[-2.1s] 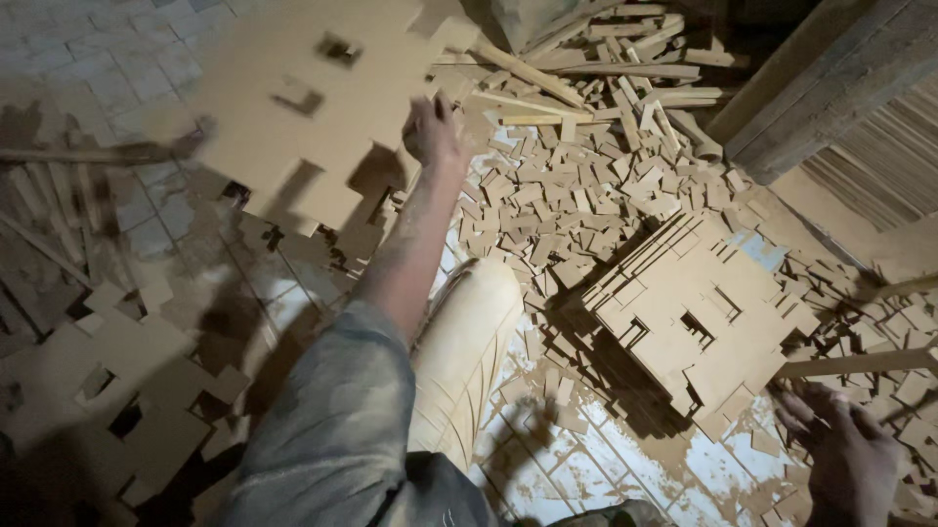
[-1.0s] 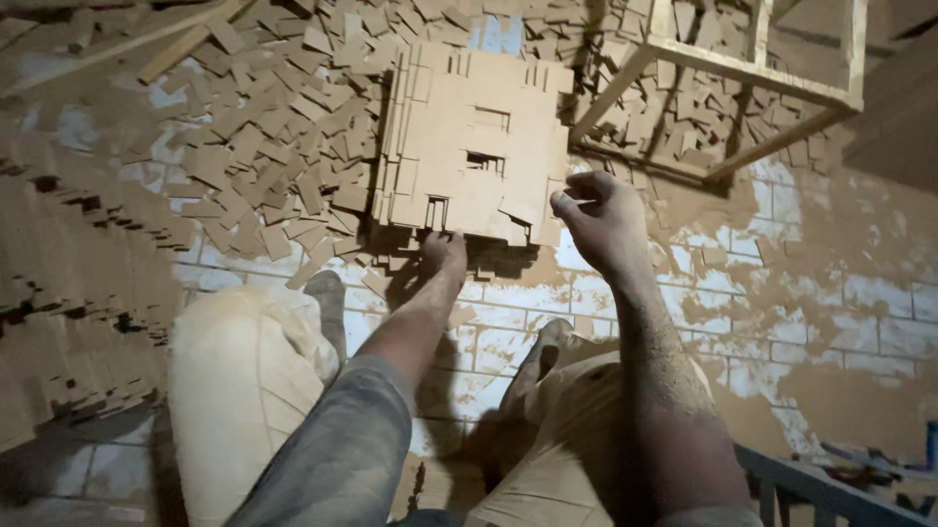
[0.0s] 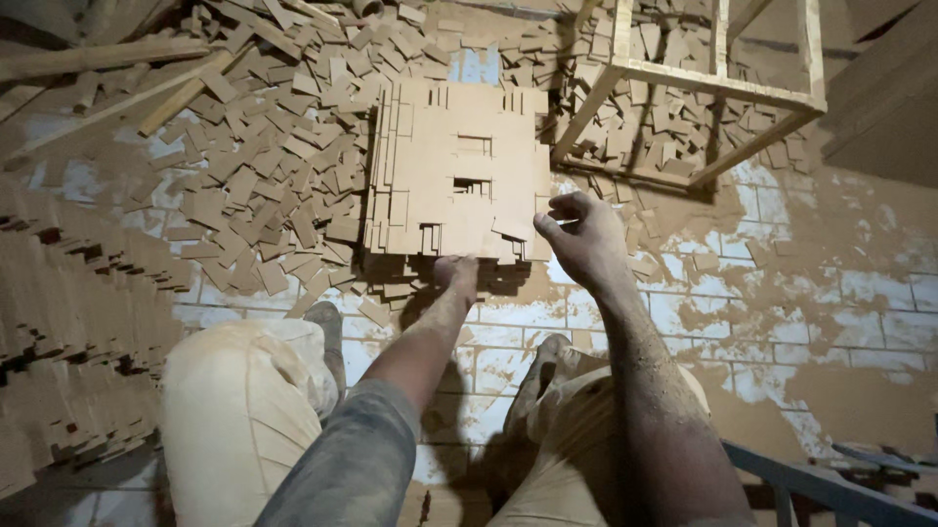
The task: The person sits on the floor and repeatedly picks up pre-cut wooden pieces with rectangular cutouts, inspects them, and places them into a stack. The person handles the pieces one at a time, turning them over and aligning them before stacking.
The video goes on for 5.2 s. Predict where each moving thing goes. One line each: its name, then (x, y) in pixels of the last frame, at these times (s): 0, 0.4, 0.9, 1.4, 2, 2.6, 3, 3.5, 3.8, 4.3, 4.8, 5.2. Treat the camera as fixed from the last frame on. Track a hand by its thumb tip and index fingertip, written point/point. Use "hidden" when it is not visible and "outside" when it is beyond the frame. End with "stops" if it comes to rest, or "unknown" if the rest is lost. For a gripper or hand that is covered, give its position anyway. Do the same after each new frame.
notched wooden panel with rectangular cutouts: (472, 168) (469, 168) (470, 168) (471, 167) (459, 163) (476, 148) (438, 158) (431, 151) (442, 146) (497, 80) (551, 23) (497, 45)
left hand: (468, 254)/(461, 256) (466, 245)/(464, 254) (468, 236)/(434, 261) (504, 253)/(433, 237) (481, 247)/(409, 222) (473, 257)/(441, 274) (413, 144)/(442, 119) (423, 165)/(419, 167) (443, 171)/(431, 169) (389, 167)/(376, 170) (415, 159)/(405, 143) (272, 60)/(293, 59)
right hand: (539, 218)/(555, 206) (538, 216)/(553, 205) (536, 216)/(552, 202) (535, 212)/(552, 198) (485, 298)/(482, 292) (461, 243)/(474, 247) (455, 269)/(442, 253) (458, 275)/(442, 261) (450, 258)/(451, 247) (527, 187)/(531, 177) (578, 174)/(579, 139) (561, 191)/(555, 160)

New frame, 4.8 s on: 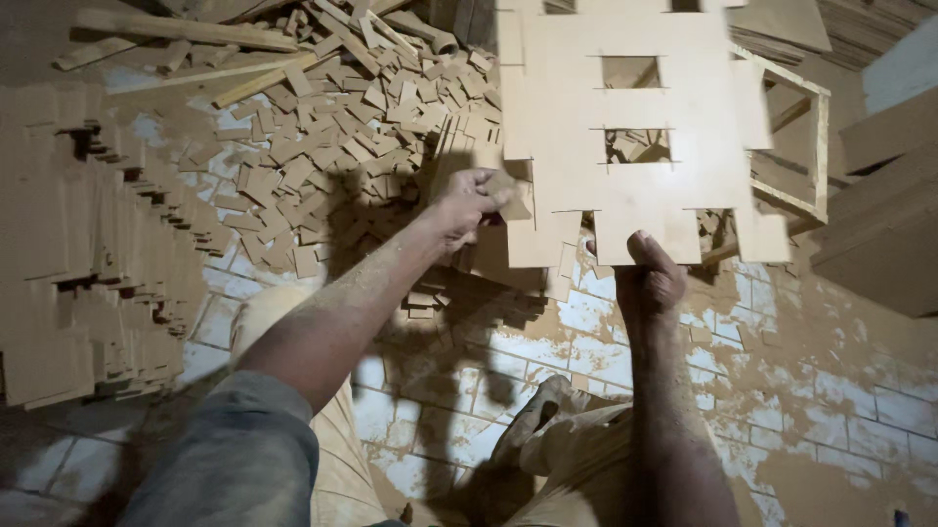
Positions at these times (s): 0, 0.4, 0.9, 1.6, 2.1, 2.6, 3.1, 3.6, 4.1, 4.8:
notched wooden panel with rectangular cutouts: (633, 114) (583, 119) (561, 129) (569, 131) (586, 111) outside outside outside stops
left hand: (512, 194)/(502, 179) (426, 91)/(435, 93) (388, 85)/(387, 71) (363, 70)/(387, 60) (463, 150)/(493, 159) (377, 83)/(394, 71) outside (296, 134)/(293, 140) (492, 270)/(487, 271) (502, 254)/(474, 265)
right hand: (647, 239)/(650, 212) (632, 249)/(629, 223) (629, 246)/(621, 219) (638, 248)/(636, 219) (652, 237)/(639, 208) (645, 210)/(601, 217) (585, 222)/(569, 227) (570, 237)/(560, 239) (564, 264)/(582, 256) (579, 277)/(596, 272)

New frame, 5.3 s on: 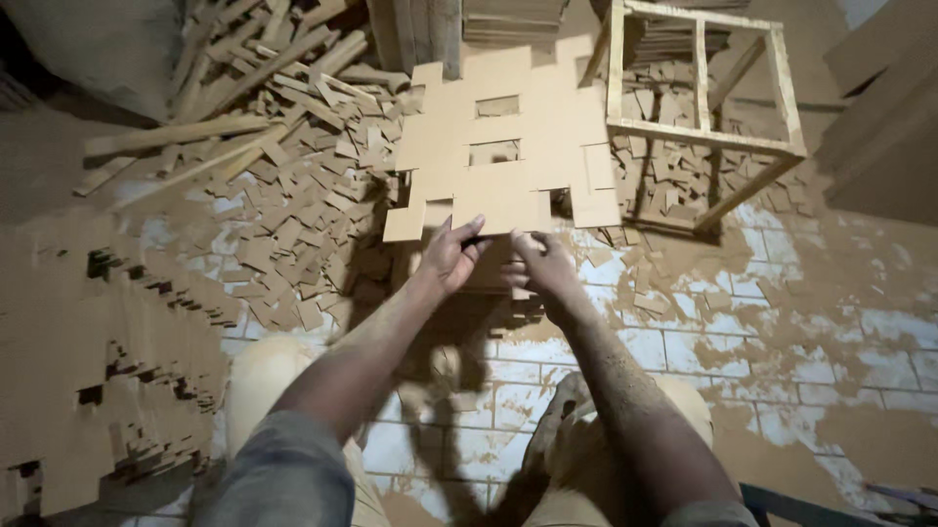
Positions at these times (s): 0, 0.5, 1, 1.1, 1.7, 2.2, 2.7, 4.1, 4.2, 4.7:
notched wooden panel with rectangular cutouts: (498, 138) (469, 192) (387, 266) (387, 274) (461, 196) (463, 132) outside outside outside outside
left hand: (479, 217)/(482, 205) (477, 265)/(467, 255) (452, 252)/(462, 232) (445, 250)/(445, 239) (382, 208)/(340, 179) (376, 185)/(399, 175) (65, 254)/(92, 227) (78, 340)/outside (78, 332)/outside (43, 362)/outside
right hand: (515, 233)/(532, 233) (492, 261)/(507, 229) (444, 323)/(451, 290) (441, 327)/(448, 293) (501, 264)/(496, 240) (565, 234)/(568, 198) (479, 286)/(459, 262) (487, 299)/(479, 279) (493, 303)/(487, 282) (478, 301)/(477, 280)

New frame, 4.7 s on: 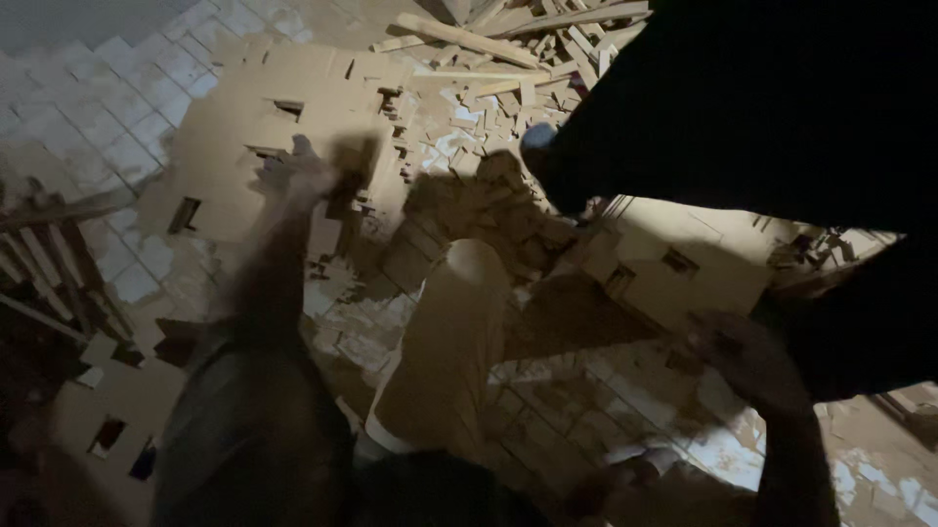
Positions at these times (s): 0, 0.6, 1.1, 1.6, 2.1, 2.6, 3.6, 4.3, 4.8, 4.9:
notched wooden panel with rectangular cutouts: (276, 135) (280, 137) (346, 165) stops
notched wooden panel with rectangular cutouts: (686, 261) (686, 261) (686, 261) (686, 261) (688, 264) (659, 271) (657, 267) (676, 196) stops
left hand: (358, 168)/(293, 136) (363, 184)/(311, 149) (576, 239)/(576, 217) (642, 280)/(610, 252) (631, 305)/(603, 269) (616, 354)/(666, 298) (613, 327)/(654, 285) (638, 329)/(683, 241) (653, 280)/(697, 234) (628, 312)/(683, 243)
right hand: (691, 337)/(695, 317) (691, 342)/(700, 320) (694, 362)/(704, 348) (710, 388)/(729, 372) (699, 391)/(719, 372) (702, 397)/(725, 380) (748, 389)/(783, 378) (806, 316)/(803, 308) (778, 300)/(772, 300) (782, 303)/(776, 304)

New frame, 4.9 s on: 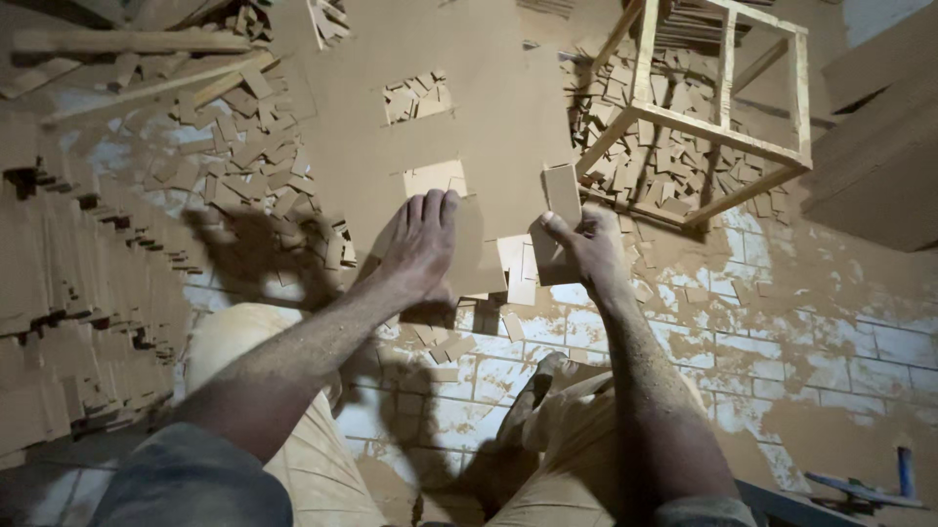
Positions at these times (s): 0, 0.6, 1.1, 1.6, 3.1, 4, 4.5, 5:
notched wooden panel with rectangular cutouts: (428, 142) (422, 147) (443, 136) (510, 194) (573, 198) (29, 190) outside outside
left hand: (439, 286)/(448, 200) (467, 307)/(451, 196) (436, 259)/(458, 200) (485, 293)/(496, 268) (368, 129)/(422, 168) (22, 339)/outside outside (396, 264)/(380, 244)
right hand: (546, 219)/(544, 220) (568, 203)/(567, 195) (591, 183)/(617, 165) (518, 255)/(527, 173) (560, 230)/(577, 167) (636, 184)/(640, 173) (600, 199)/(611, 190) (548, 236)/(561, 223)

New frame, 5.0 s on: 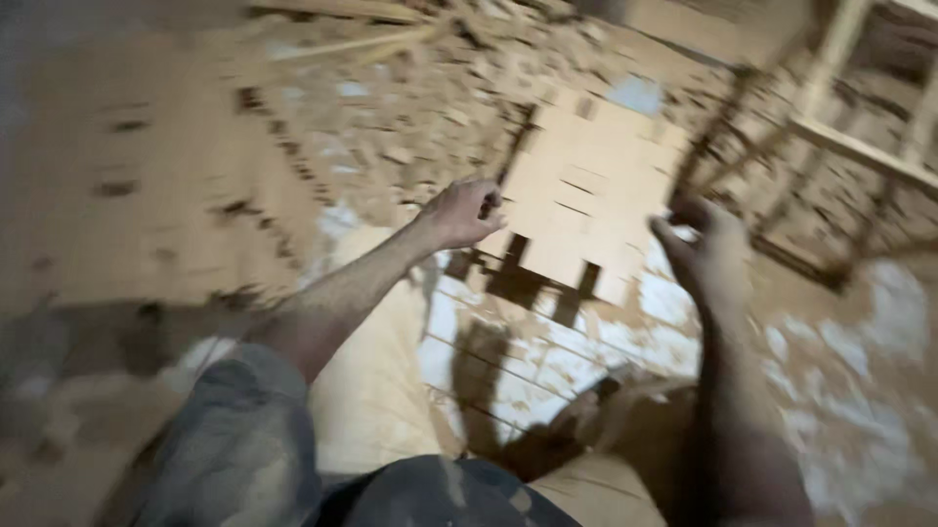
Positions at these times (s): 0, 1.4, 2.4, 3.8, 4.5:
notched wooden panel with rectangular cutouts: (580, 198) (604, 101) (632, 138) (48, 107) (96, 163)
left hand: (501, 220)/(491, 201) (566, 173)/(565, 158) (569, 258)/(575, 255) (38, 205)/(66, 172) (345, 218)/(334, 213)
right hand: (656, 224)/(673, 215) (667, 189)/(645, 210) (639, 174)/(714, 127) (734, 184)/(758, 173) (702, 199)/(724, 195)

